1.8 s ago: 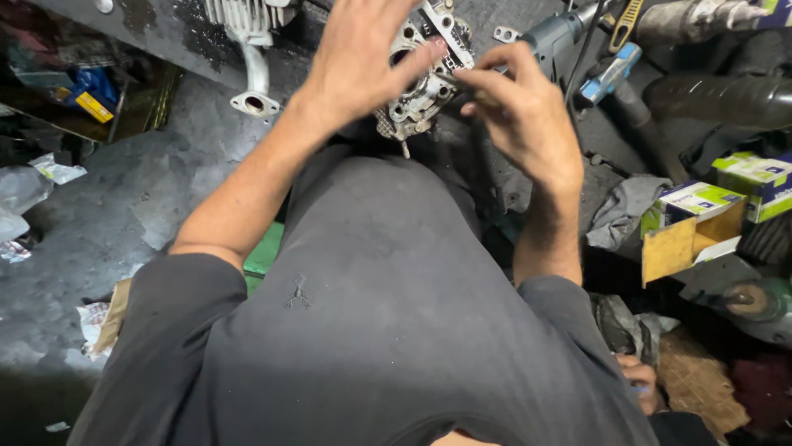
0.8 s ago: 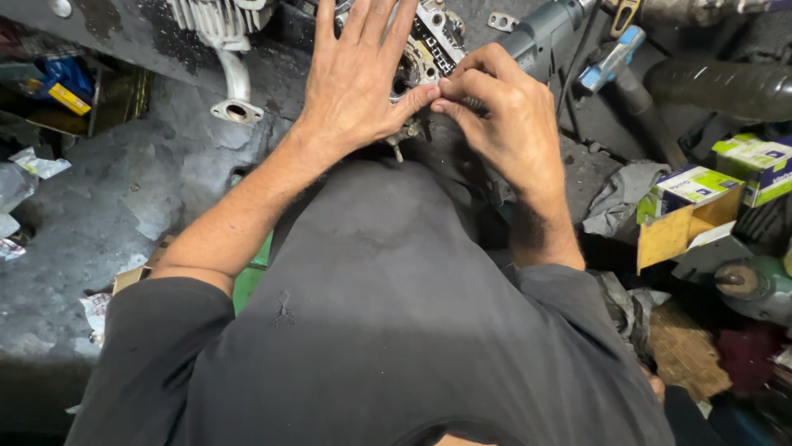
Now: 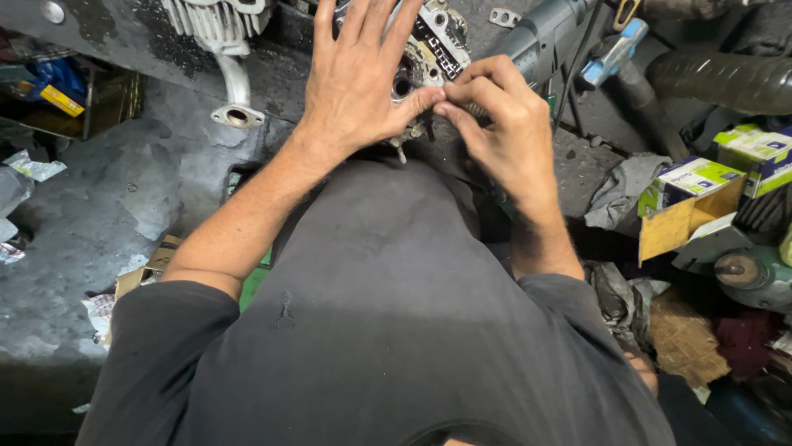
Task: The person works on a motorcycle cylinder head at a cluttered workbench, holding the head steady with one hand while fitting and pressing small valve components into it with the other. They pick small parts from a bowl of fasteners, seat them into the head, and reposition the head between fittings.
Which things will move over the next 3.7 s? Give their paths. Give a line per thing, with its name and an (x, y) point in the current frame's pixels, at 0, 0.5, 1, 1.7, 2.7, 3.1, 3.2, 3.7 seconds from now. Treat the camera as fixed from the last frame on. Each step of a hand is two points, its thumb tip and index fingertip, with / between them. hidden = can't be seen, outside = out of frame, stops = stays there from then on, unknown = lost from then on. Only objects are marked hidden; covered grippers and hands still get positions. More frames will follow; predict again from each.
left hand: (439, 93)/outside (437, 84)/outside (434, 84)/outside (433, 89)/(403, 1) (432, 93)/(401, 17) stops
right hand: (438, 105)/(454, 89) (436, 99)/(450, 79) (433, 100)/(450, 84) (435, 105)/(453, 90) (430, 111)/(452, 106) (424, 117)/(448, 111) (421, 119)/(447, 114) (415, 117)/(438, 113)

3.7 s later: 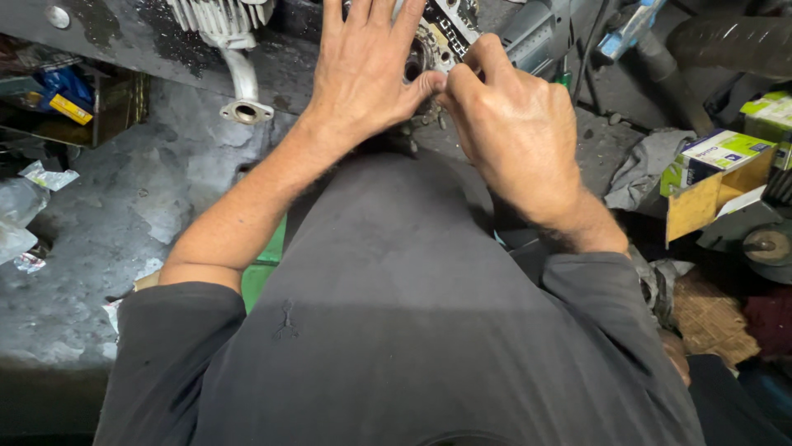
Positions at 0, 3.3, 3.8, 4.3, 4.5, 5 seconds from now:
cylinder head with dark pipe: (424, 52) (426, 75) (409, 75) (383, 85) (377, 88) (356, 112)
small scraper blade with brass-colored handle: hidden (476, 89) (460, 55) (492, 61) (427, 110) (368, 150)
left hand: (446, 77)/outside outside (345, 111)/(301, 109) (325, 141)/(303, 142) (324, 143)/(298, 140) (330, 150)/(287, 82)
right hand: (437, 96)/(461, 91) (468, 98)/(453, 117) (439, 59)/(462, 76) (474, 70)/(484, 34) (413, 110)/(420, 85) (357, 158)/(366, 138)

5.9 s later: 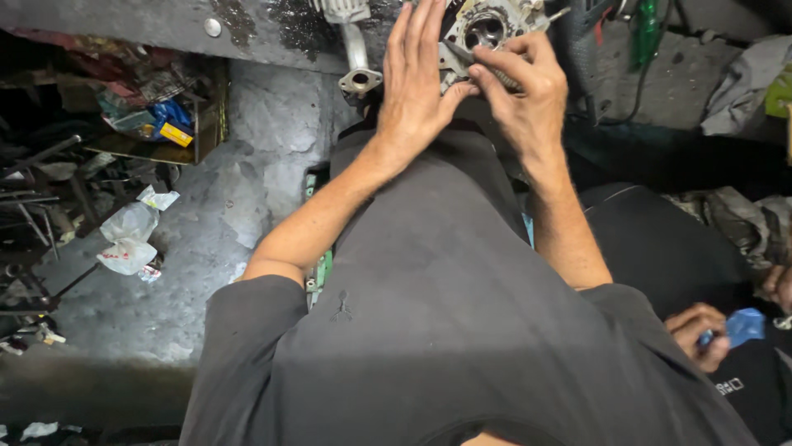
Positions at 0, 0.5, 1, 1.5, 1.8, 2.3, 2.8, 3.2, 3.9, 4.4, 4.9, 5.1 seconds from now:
cylinder head with dark pipe: (483, 31) (468, 40) (463, 46) (471, 48) (496, 44) (506, 30) (516, 28) (511, 17) (498, 17) stops
small scraper blade with brass-colored handle: (483, 64) (501, 52) (510, 63) (512, 68) (544, 48) (542, 53) (578, 18) (559, 19) (542, 13) (524, 44) (540, 32) (540, 32)
left hand: (476, 86)/(438, 1) (469, 85)/(438, 6) (470, 87)/(434, 9) (480, 84)/(444, 9) (493, 82)/(461, 10) (487, 54)/(454, 3) (497, 51)/(464, 4) (505, 47)/(464, 0) (494, 60)/outside (490, 62)/outside (494, 65)/outside (498, 64)/outside
right hand: (479, 63)/(489, 40) (480, 52)/(491, 34) (479, 50)/(491, 41) (499, 52)/(510, 36) (523, 43)/(534, 26) (535, 50)/(542, 31) (556, 29)/(564, 8) (541, 39)/(543, 15) (528, 36)/(529, 7) (521, 46)/(528, 21) (524, 49)/(536, 26) (520, 48)/(534, 27)

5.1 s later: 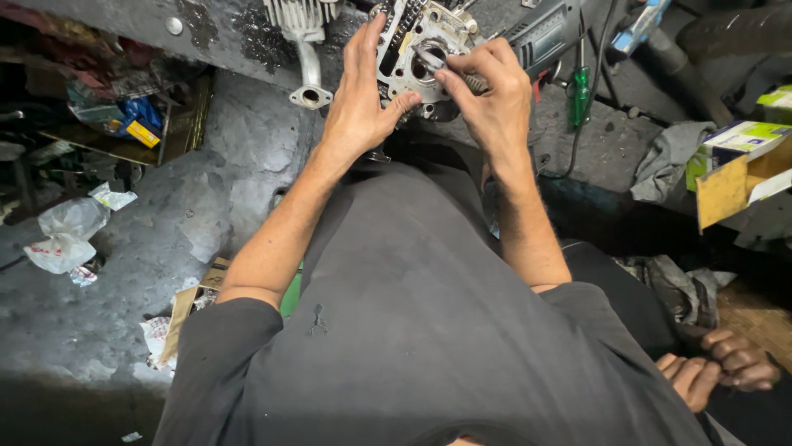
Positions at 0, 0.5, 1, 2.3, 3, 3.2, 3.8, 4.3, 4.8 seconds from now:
small scraper blade with brass-colored handle: (455, 72) (453, 69) (461, 69) (437, 78) (441, 102) (439, 103) (450, 97) (441, 90) (450, 108)
left hand: (422, 98)/(374, 14) (420, 96)/(368, 17) (418, 97)/(367, 18) (416, 96)/(364, 13) (428, 76)/outside (426, 73)/outside (436, 66)/outside (427, 77)/(399, 9) (422, 87)/(399, 13)
right hand: (438, 83)/(450, 66) (437, 75)/(455, 72) (440, 71)/(452, 78) (431, 77)/(445, 81) (423, 89)/(436, 87) (424, 88)/(437, 87) (434, 80)/(447, 80) (433, 89)/(448, 83) (431, 99)/(439, 94)

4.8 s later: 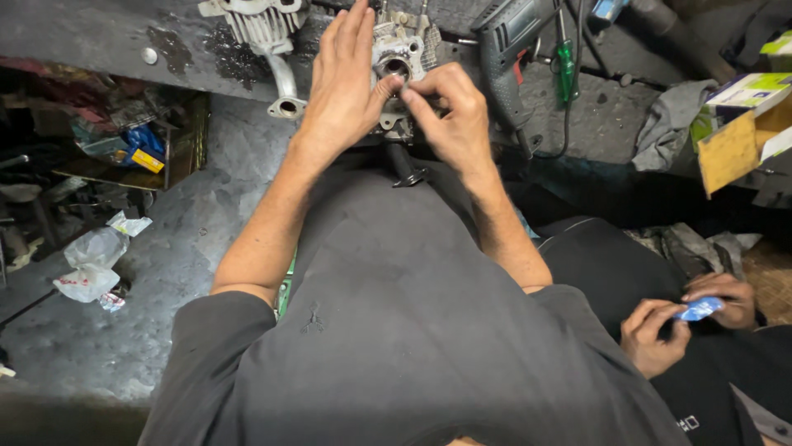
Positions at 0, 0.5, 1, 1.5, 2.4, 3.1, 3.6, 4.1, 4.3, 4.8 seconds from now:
left hand: (399, 81)/(365, 10) (402, 77)/(374, 17) (398, 88)/(377, 20) (403, 79)/(378, 21) (405, 75)/(376, 14) (407, 77)/(385, 21) (400, 71)/(368, 22) (400, 79)/(369, 23) (401, 81)/(368, 24) (399, 73)/(362, 24)

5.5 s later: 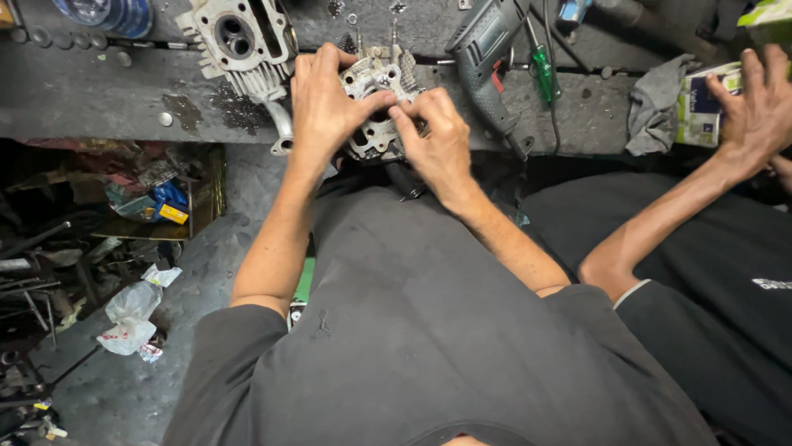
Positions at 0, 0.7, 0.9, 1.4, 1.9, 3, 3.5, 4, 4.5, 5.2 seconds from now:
left hand: (391, 100)/(350, 62) (394, 102)/(351, 62) (392, 104)/(353, 59) (381, 113)/(357, 54) (388, 108)/(360, 48) (387, 105)/(355, 59) (394, 102)/(359, 59) (393, 97)/(355, 58) stops

